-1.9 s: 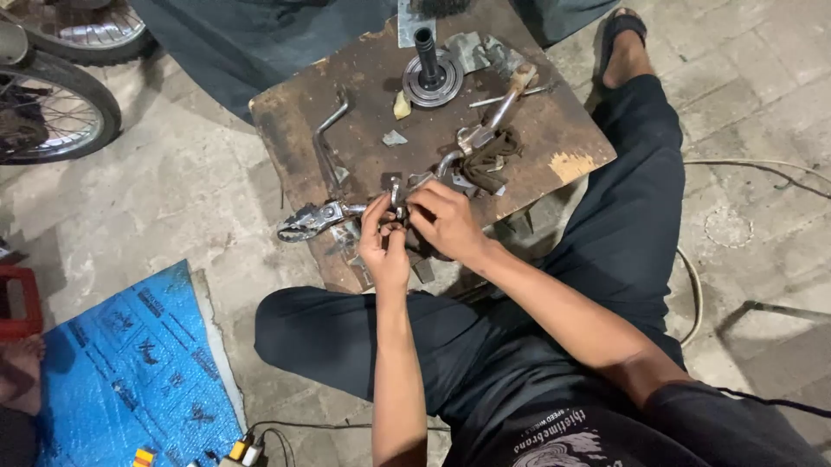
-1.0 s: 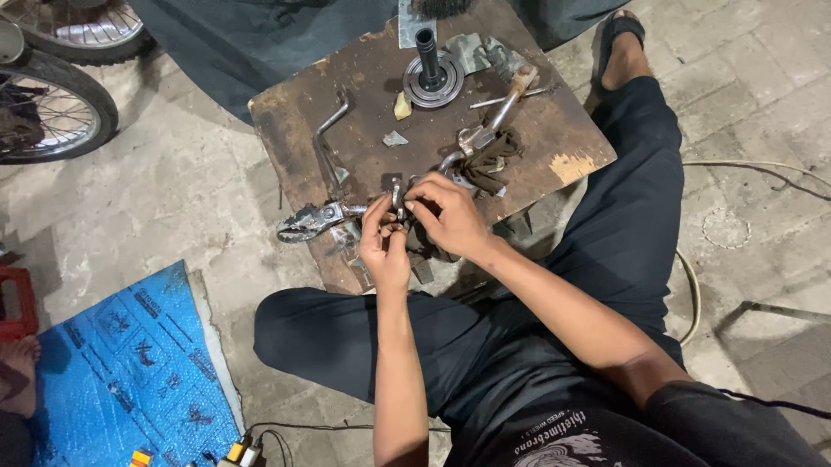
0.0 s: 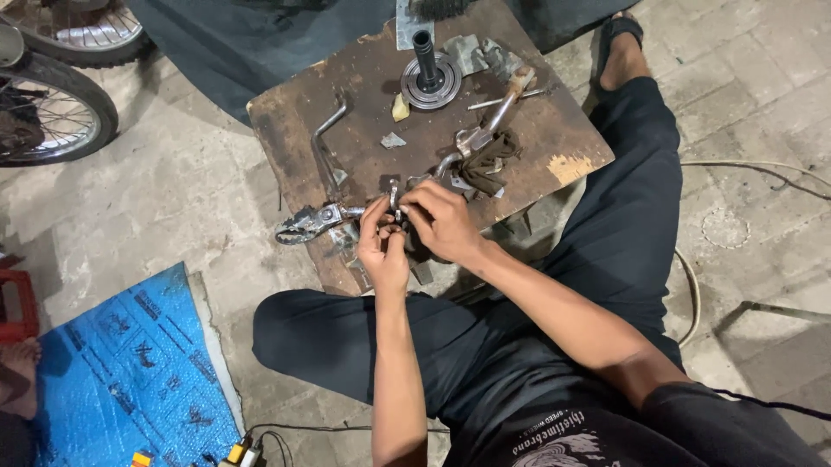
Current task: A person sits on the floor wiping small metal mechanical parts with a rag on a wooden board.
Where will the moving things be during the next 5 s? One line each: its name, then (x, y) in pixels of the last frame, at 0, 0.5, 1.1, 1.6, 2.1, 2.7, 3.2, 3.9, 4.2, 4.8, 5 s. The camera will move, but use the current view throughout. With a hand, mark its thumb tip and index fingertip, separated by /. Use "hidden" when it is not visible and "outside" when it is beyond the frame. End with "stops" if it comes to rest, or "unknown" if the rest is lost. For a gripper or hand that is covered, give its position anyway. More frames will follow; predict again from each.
right hand: (407, 208)/(401, 205) (403, 204)/(400, 201) (403, 201)/(401, 196) (400, 204)/(398, 197) (400, 202)/(400, 198) (403, 199)/(402, 194) (406, 192)/(405, 188) (403, 198)/(403, 192) (403, 199)/(403, 194) stops

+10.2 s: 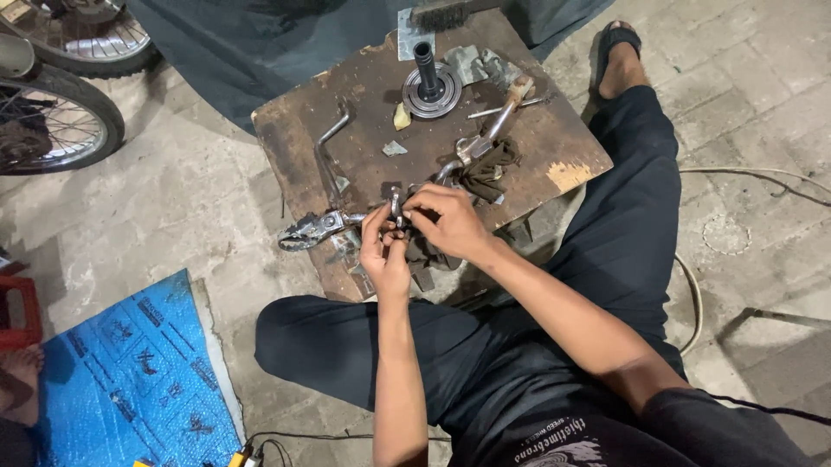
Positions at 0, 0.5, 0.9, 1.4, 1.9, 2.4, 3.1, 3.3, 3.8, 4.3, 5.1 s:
right hand: (412, 212)/(404, 211) (412, 214)/(405, 215) (414, 214)/(406, 215) (411, 215)/(404, 218) (413, 213)/(407, 213) (416, 198)/(412, 196) stops

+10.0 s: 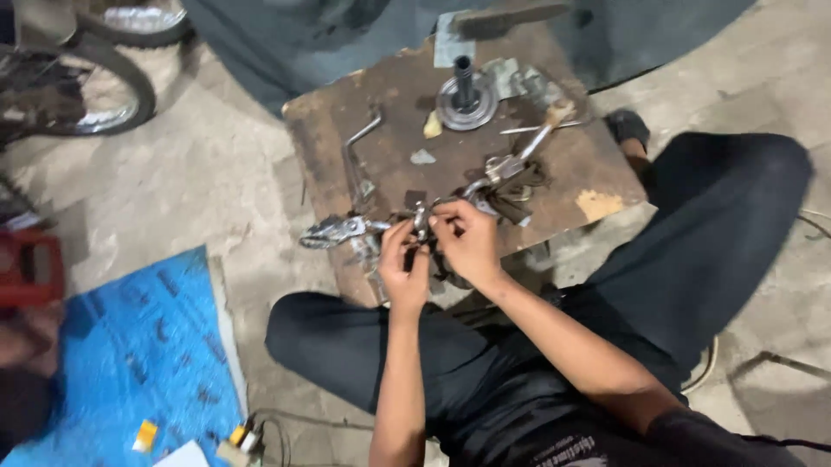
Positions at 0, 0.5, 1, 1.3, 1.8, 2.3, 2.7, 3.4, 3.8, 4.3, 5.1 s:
right hand: (436, 221)/(436, 211) (431, 222)/(429, 216) (430, 210)/(427, 203) (431, 211)/(429, 204) (425, 218)/(423, 209) (424, 224)/(421, 220) (420, 225)/(418, 222) (427, 219)/(424, 216) stops

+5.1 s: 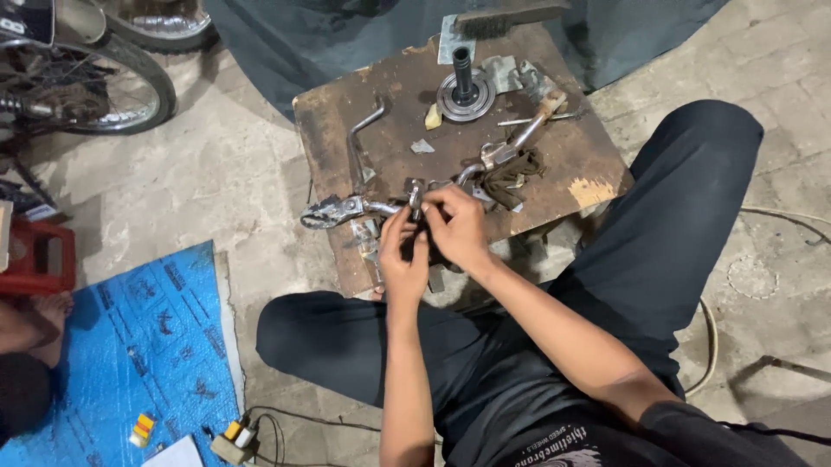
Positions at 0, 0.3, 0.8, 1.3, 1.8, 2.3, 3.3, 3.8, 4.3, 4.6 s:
left hand: (424, 233)/(408, 208) (384, 305)/(374, 283) (415, 248)/(397, 223) (408, 265)/(418, 273) (371, 234)/(332, 210) (336, 240)/(372, 190) outside/(225, 424) (306, 461)/(266, 408) (346, 413)/(322, 385) (344, 235)/(350, 207)

